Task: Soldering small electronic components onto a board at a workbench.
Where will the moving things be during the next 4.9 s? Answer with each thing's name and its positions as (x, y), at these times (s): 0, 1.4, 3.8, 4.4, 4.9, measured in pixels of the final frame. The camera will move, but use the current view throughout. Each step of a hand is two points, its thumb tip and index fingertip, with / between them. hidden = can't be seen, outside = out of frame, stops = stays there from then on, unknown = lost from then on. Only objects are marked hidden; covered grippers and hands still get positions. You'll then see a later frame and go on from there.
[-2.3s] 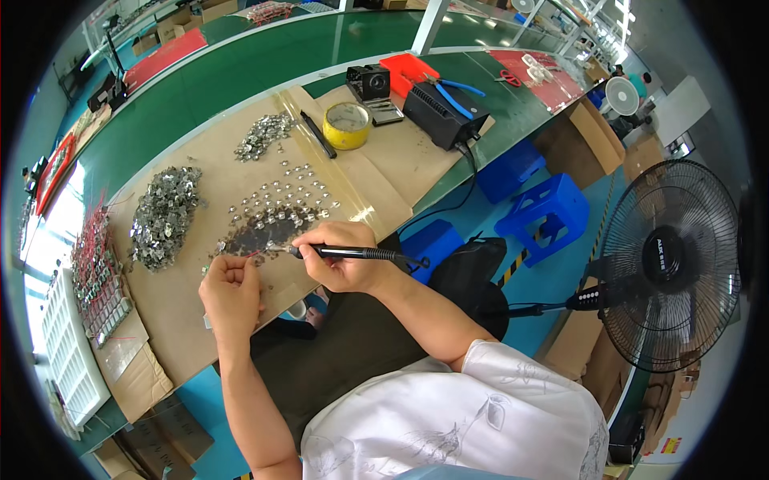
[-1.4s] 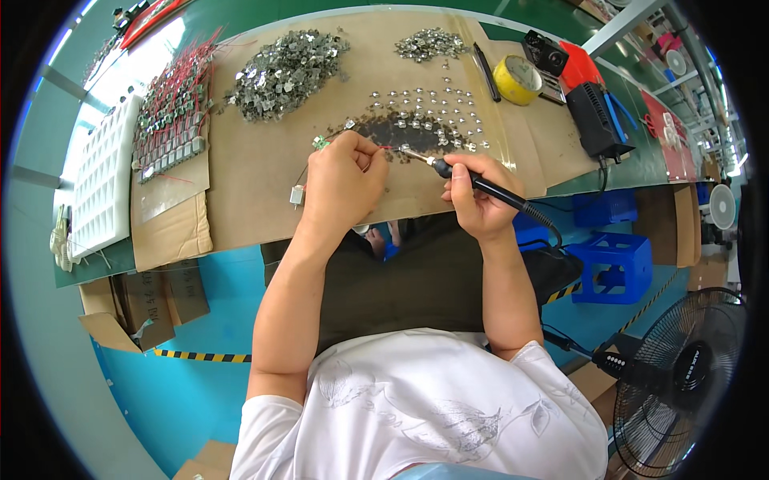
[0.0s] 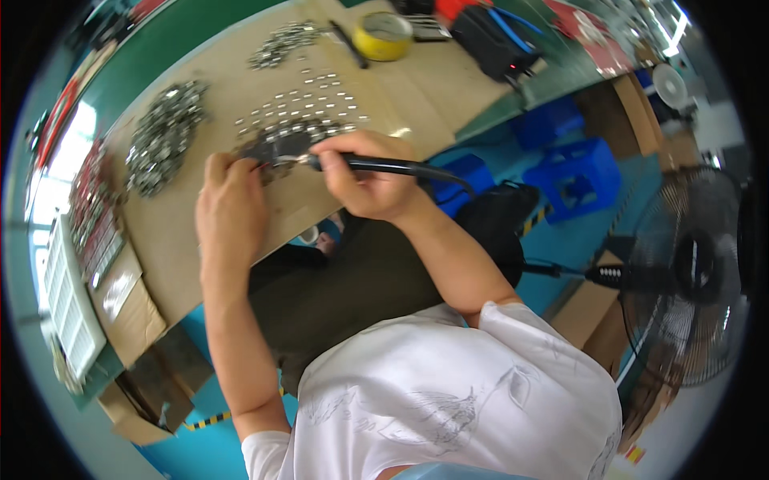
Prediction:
black soldering iron: (354, 163) (368, 162) (362, 161) (345, 148) (349, 155)
left hand: (252, 170)/(250, 165) (254, 165)/(251, 164) (254, 166)/(252, 162) (239, 159)/(234, 155) (245, 167)/(241, 162)
right hand: (328, 154)/(323, 150) (327, 155)/(325, 149) (321, 156)/(323, 150) (305, 151)/(310, 145) (310, 153)/(315, 145)

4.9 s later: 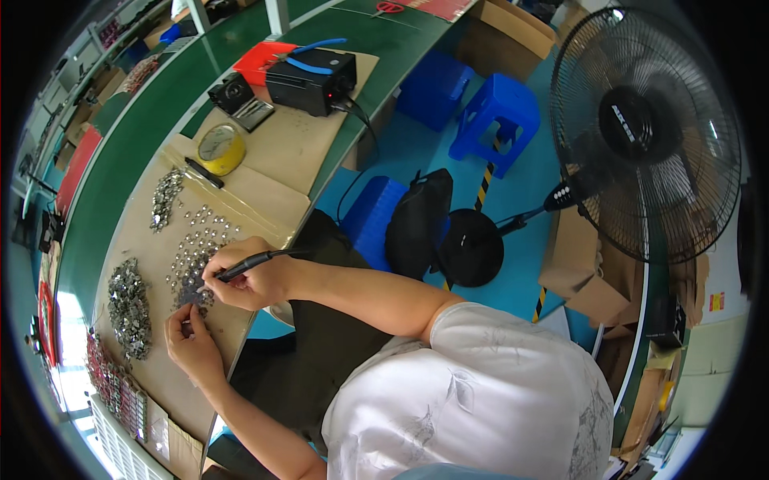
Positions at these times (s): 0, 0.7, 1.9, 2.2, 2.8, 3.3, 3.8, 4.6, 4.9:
black soldering iron: (238, 269) (244, 267) (243, 266) (243, 267) (241, 268) (253, 251) (246, 259) stops
right hand: (212, 284)/(211, 277) (218, 282)/(216, 276) (219, 281)/(217, 274) (219, 281)/(217, 274) (221, 279)/(217, 273) (234, 262)/(228, 260) (231, 265)/(227, 265) stops

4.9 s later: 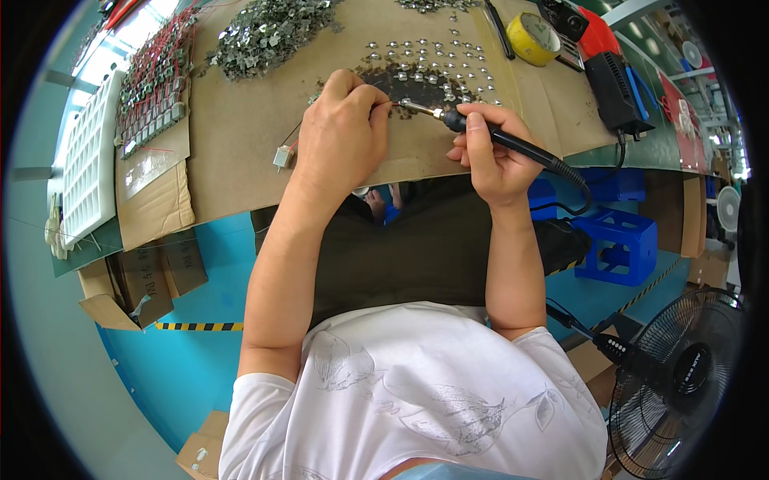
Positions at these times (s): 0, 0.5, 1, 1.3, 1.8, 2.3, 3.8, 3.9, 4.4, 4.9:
black soldering iron: (484, 131) (484, 132) (506, 116) (549, 78) (406, 21) (340, 10) (457, 74) (459, 76) (461, 86) (461, 82)
small motor with red wires and circuit board: (288, 144) (289, 145) (290, 144) (299, 133) (312, 128) (286, 148) (86, 121) (70, 132) (63, 163) hidden
left hand: (384, 106)/(381, 103) (384, 107)/(382, 105) (383, 108)/(382, 106) (386, 109)/(384, 106) (391, 111)/(390, 109) (371, 104)/(370, 101) (76, 112)/(78, 116) (62, 127)/(66, 131) (58, 167)/(59, 172) (59, 140)/(62, 146)
right hand: (466, 116)/(463, 112) (467, 117)/(463, 111) (495, 99)/(488, 87) (538, 59)/(543, 40) (379, 20)/(369, 2) (340, 29)/(325, 8) (423, 83)/(429, 59) (425, 84)/(430, 60) (434, 97)/(436, 75) (437, 98)/(438, 74)

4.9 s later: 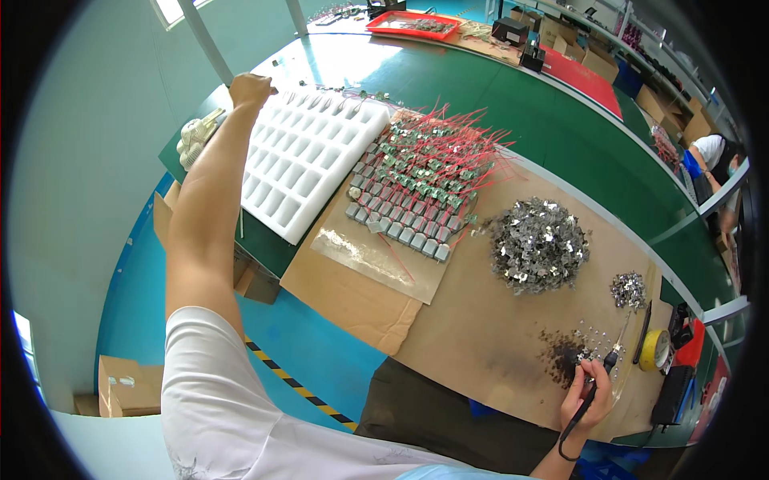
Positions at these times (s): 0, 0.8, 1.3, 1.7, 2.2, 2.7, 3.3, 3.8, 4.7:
black soldering iron: (602, 372) (593, 372) (585, 369) (592, 366) (582, 370) (595, 371) (596, 373) (591, 370) (596, 399)
small motor with red wires and circuit board: hidden hidden (355, 197) (414, 218) (525, 393) (542, 391) stops
thin solder wire: hidden hidden hidden hidden (331, 355) (447, 426) (562, 392) (546, 356) (556, 326)
left hand: (271, 80)/(268, 87) (350, 131)/(354, 126) (336, 189)/(340, 177) (364, 194)/(367, 177) (474, 360)/(474, 333) (456, 424)/(442, 418) (551, 391)/(560, 385) (561, 353)/(557, 351) (565, 333)/(557, 328)
right hand: (582, 370)/(595, 360) (576, 367)/(588, 363) (574, 368)/(582, 360) (584, 363)/(593, 353) (571, 368)/(583, 354) (577, 366)/(590, 353) (579, 367)/(590, 355) (576, 365)/(587, 353) (584, 390)/(602, 376)

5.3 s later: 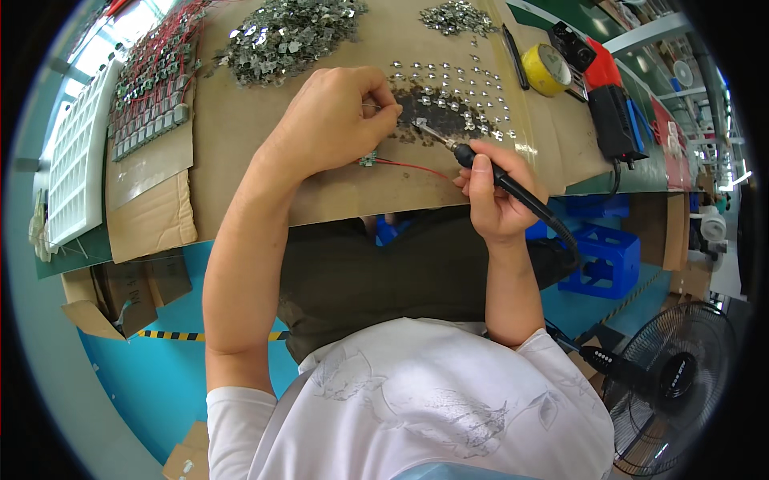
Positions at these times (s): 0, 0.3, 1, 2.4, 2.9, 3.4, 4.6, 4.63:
black soldering iron: (490, 172) (499, 172) (495, 172) (493, 174) (435, 164) (431, 164) (485, 175) (485, 175)
small motor with red wires and circuit board: (371, 160) (371, 160) (371, 160) (371, 160) (382, 164) (391, 138) (407, 156) (407, 156)
thin solder wire: (377, 107) (405, 108) (408, 112) (364, 91) hidden hidden hidden hidden
left hand: (393, 108)/(382, 108) (402, 117)/(393, 111) (405, 123)/(394, 118) (385, 93)/(377, 91) (365, 160)/(372, 145) (375, 141)/(370, 132) (392, 121)/(383, 115) (392, 121)/(383, 115)
right hand: (474, 158)/(475, 146) (487, 159)/(482, 148) (485, 158)/(481, 147) (476, 162)/(480, 144) (416, 157)/(417, 134) (413, 170)/(410, 137) (466, 154)/(469, 148) (466, 154)/(469, 148)

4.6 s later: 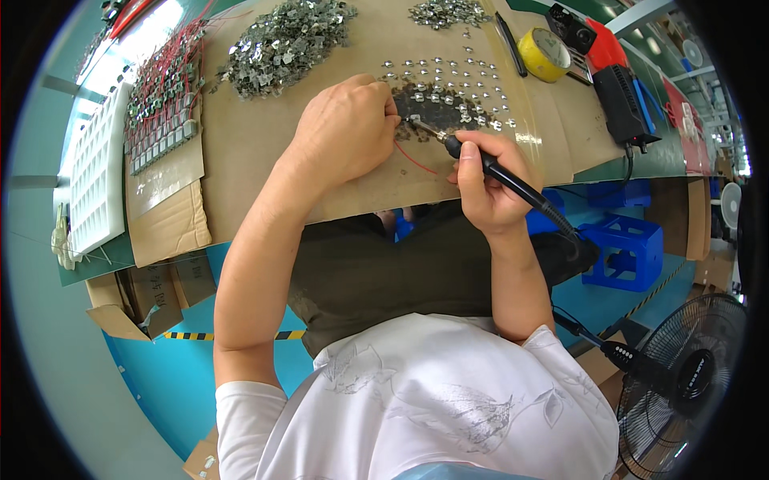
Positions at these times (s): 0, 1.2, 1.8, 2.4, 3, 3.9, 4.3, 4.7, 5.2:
black soldering iron: (483, 164) (493, 122) (439, 111) (446, 119) (447, 120) (505, 142) (498, 159) stops
small motor with red wires and circuit board: (402, 151) (404, 152) (405, 152) (403, 152) (400, 149) (292, 155) stops
small metal spring contact: hidden hidden hidden (416, 100) (424, 120) stops
left hand: (390, 118)/(381, 113) (389, 117)/(381, 114) (383, 117)/(381, 114) (387, 117)/(380, 113) (379, 118)/(371, 111) (394, 117)/(388, 117) (396, 125)/(391, 130) stops
right hand: (462, 145)/(465, 138) (460, 104)/(460, 81) (435, 109)/(411, 86) (439, 116)/(422, 95) (437, 115)/(421, 96) (484, 138)/(487, 116) (482, 145)/(479, 137) stops

